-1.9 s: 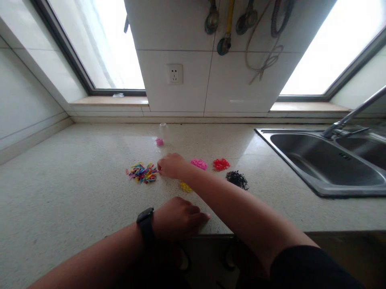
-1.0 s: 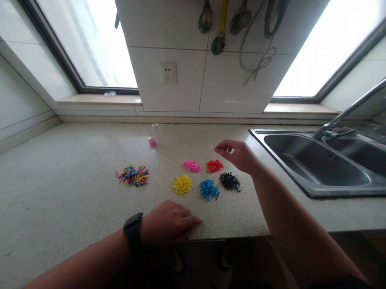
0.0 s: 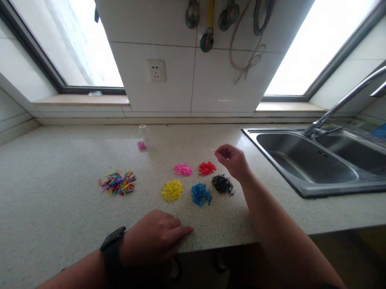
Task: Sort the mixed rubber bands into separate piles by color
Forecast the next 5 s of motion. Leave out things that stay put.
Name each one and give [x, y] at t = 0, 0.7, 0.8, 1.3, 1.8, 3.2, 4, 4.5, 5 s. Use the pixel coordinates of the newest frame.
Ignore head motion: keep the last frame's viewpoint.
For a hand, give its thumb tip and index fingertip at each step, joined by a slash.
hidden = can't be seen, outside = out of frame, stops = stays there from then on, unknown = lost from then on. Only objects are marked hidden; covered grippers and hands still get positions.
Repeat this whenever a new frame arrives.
pink rubber band: [214, 153] [209, 158] [205, 163] [192, 165] [188, 164] hidden hidden hidden hidden
left hand: [180, 240]/[192, 233] [180, 239]/[191, 232] [180, 240]/[191, 233] [182, 239]/[192, 233] [181, 240]/[191, 233] [183, 241]/[190, 235] [122, 167]/[125, 166] [115, 169]/[115, 170] [117, 170]/[116, 171]
right hand: [215, 154]/[217, 154] [210, 159]/[211, 159] [206, 163]/[206, 163] [196, 166]/[195, 166] [191, 164]/[190, 165] [219, 152]/[217, 154] stops

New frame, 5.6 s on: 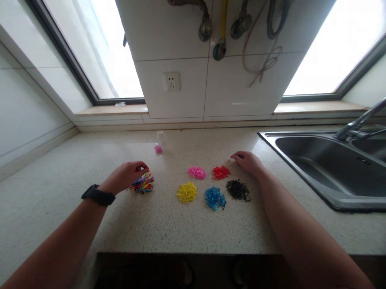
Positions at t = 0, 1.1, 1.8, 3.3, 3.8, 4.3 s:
left hand: [149, 170]/[148, 172] [182, 191]/[182, 194] [179, 187]/[178, 189] [179, 196]/[177, 196] [185, 223]/[174, 225] [188, 234]/[176, 234]

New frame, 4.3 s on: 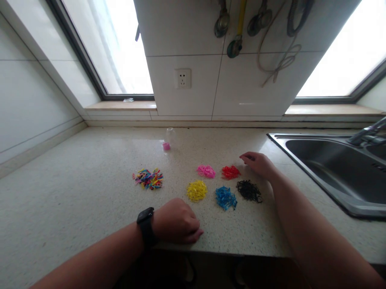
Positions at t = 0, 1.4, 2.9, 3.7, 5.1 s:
yellow rubber band: hidden hidden [220, 163] [215, 174] hidden
right hand: [242, 158]/[240, 159] [167, 179]/[168, 178] [222, 169]/[221, 170] [218, 177]/[217, 178] [217, 181]/[215, 182]

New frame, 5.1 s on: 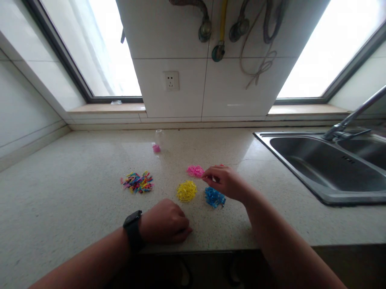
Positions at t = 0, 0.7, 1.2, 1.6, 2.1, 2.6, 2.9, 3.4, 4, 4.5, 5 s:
red rubber band: hidden [121, 182] [121, 182] [121, 182] [121, 182] [121, 183] [124, 178] [188, 183] [286, 203] [235, 171] hidden
left hand: [189, 230]/[177, 232] [189, 230]/[177, 232] [179, 202]/[167, 207] [126, 165]/[126, 168] [120, 179]/[121, 179] [121, 181]/[122, 181] [122, 176]/[120, 177] [175, 180]/[173, 179] [258, 196]/[247, 200] [226, 172]/[220, 172] [222, 167]/[218, 168]
right hand: [205, 181]/[203, 181] [243, 160]/[242, 162] [243, 160]/[243, 163] [243, 159]/[242, 162] [243, 160]/[242, 162] [243, 159]/[243, 162] [244, 158]/[244, 162] [245, 158]/[244, 162] [248, 158]/[245, 161] stops

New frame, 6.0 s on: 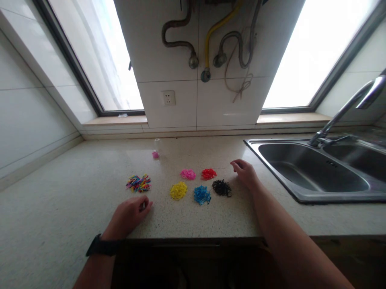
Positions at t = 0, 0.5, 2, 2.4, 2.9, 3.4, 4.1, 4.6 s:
blue rubber band: hidden hidden hidden hidden hidden [152, 182] [175, 168] [218, 167]
left hand: [151, 203]/[146, 209] [151, 204]/[144, 213] [150, 204]/[143, 212] [150, 203]/[144, 211] [151, 202]/[144, 211] [150, 202]/[144, 211] [151, 203]/[145, 211] [188, 230]/[182, 235]
right hand: [232, 163]/[231, 165] [170, 176]/[169, 175] [147, 181]/[150, 182] [147, 182]/[150, 181] [149, 183]/[152, 181] [156, 181]/[155, 180] [180, 169]/[179, 170] [220, 170]/[220, 171]

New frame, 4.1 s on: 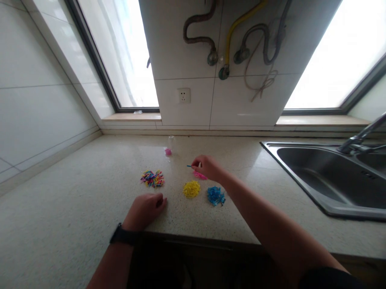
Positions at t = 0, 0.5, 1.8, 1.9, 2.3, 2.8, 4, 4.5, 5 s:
blue rubber band: [189, 166] [234, 169] [222, 185] [223, 184] [218, 189] [220, 195] hidden hidden hidden
left hand: [165, 199]/[158, 207] [201, 230]/[195, 235] [209, 241]/[201, 241] [209, 241]/[201, 241] [209, 240]/[201, 242] [209, 240]/[201, 241] [163, 182]/[159, 180] [156, 179]/[155, 180] [173, 178]/[170, 179]
right hand: [194, 168]/[193, 168] [237, 172]/[236, 173] [225, 188]/[223, 188] [226, 186]/[224, 187] [221, 191]/[220, 191] [222, 198]/[221, 197] [238, 176]/[237, 178] stops

